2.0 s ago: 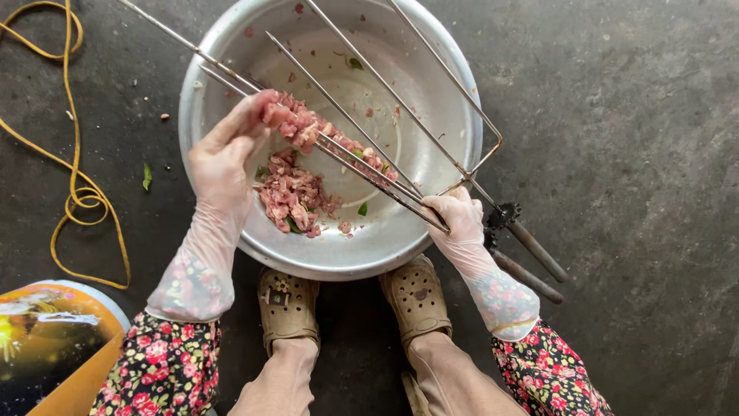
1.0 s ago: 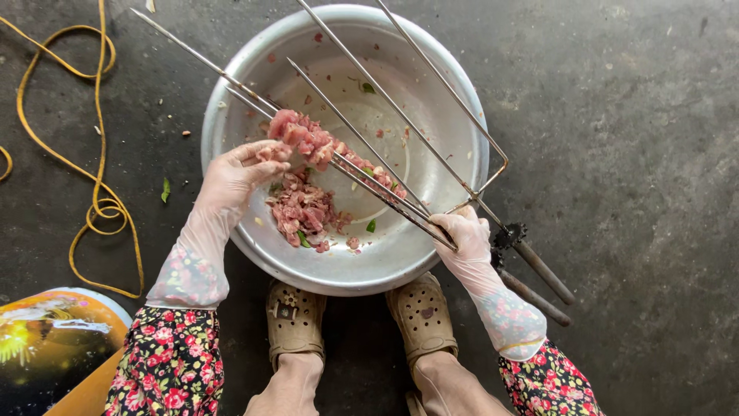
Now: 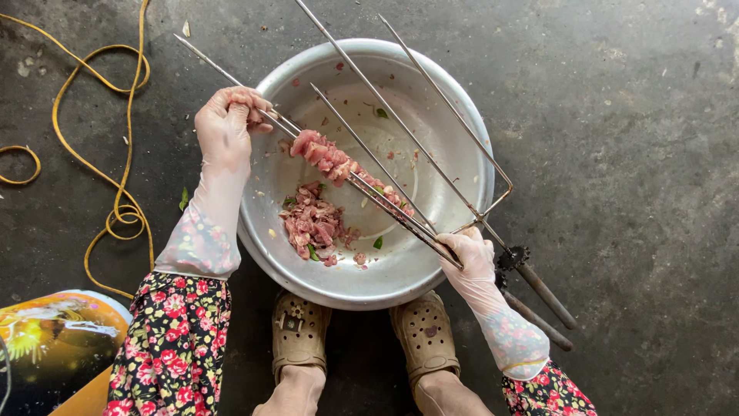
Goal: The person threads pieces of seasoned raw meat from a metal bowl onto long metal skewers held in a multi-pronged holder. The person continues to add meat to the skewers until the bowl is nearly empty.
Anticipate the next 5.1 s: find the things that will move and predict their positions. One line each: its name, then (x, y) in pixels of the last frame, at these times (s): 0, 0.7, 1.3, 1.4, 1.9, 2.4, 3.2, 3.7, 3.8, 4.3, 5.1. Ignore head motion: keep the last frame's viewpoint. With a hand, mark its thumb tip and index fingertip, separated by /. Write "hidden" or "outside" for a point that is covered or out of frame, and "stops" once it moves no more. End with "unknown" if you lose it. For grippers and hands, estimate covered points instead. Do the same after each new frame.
pale pink raw meat piece: (249, 109) (301, 140) hidden hidden hidden hidden hidden hidden hidden hidden hidden
dark pink raw meat chunk: hidden hidden (295, 185) (279, 169) (258, 97) (257, 96) (256, 96) (260, 95) (261, 95) (303, 128) (333, 151)
left hand: (248, 93)/(257, 100) (291, 159)/(297, 138) (292, 188)/(297, 179) (275, 165)/(281, 156) (253, 96)/(259, 87) (252, 96)/(260, 83) (255, 94)/(259, 85) (259, 86)/(265, 85) (260, 90)/(266, 87) (291, 126)/(301, 113) (327, 138)/(330, 150)

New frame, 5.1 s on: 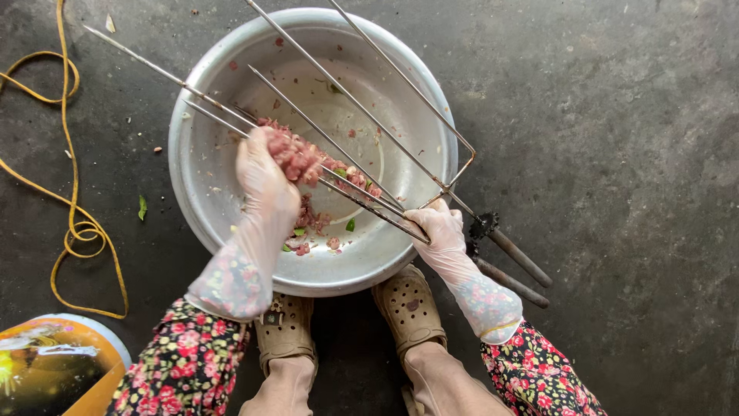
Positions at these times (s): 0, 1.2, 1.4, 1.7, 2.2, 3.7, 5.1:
raw meat piece with green leaf: hidden hidden hidden hidden hidden (280, 225) (183, 89)
left hand: (266, 130)/(272, 142) (284, 218)/(287, 205) (285, 225)/(281, 224) (284, 217)/(283, 213) (271, 225)/(273, 224) (286, 237)/(287, 220) (183, 92)/(177, 73)

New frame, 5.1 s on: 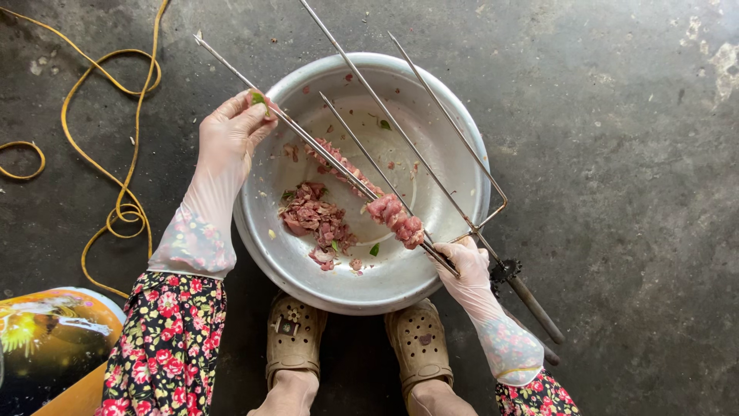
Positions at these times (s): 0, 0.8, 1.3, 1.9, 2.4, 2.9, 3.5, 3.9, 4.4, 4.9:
raw meat piece with green leaf: (262, 105) (276, 110) (284, 128) (287, 131) (285, 137) (271, 135) (302, 159) (367, 212) (351, 206) (352, 207)
left hand: (262, 107)/(260, 91) (276, 110)/(281, 101) (270, 123)/(274, 117) (269, 107)/(275, 115) (264, 116)/(276, 118) (253, 114)/(260, 109) (294, 154)/(314, 149) (349, 216)/(369, 194) (282, 224)/(294, 220) (301, 227)/(298, 224)

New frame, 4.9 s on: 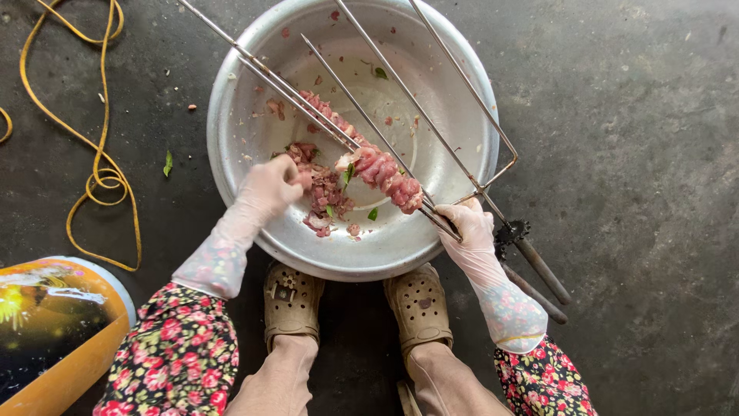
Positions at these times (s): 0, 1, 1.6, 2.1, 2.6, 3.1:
ragged raw meat piece: (300, 178) (305, 162) (291, 162) (251, 86) (250, 64) (267, 74)
left hand: (299, 185)/(295, 182) (309, 161)/(309, 154) (291, 172)/(291, 162) (242, 70)/(255, 69) (237, 46)/(248, 50) (242, 52)/(256, 57)

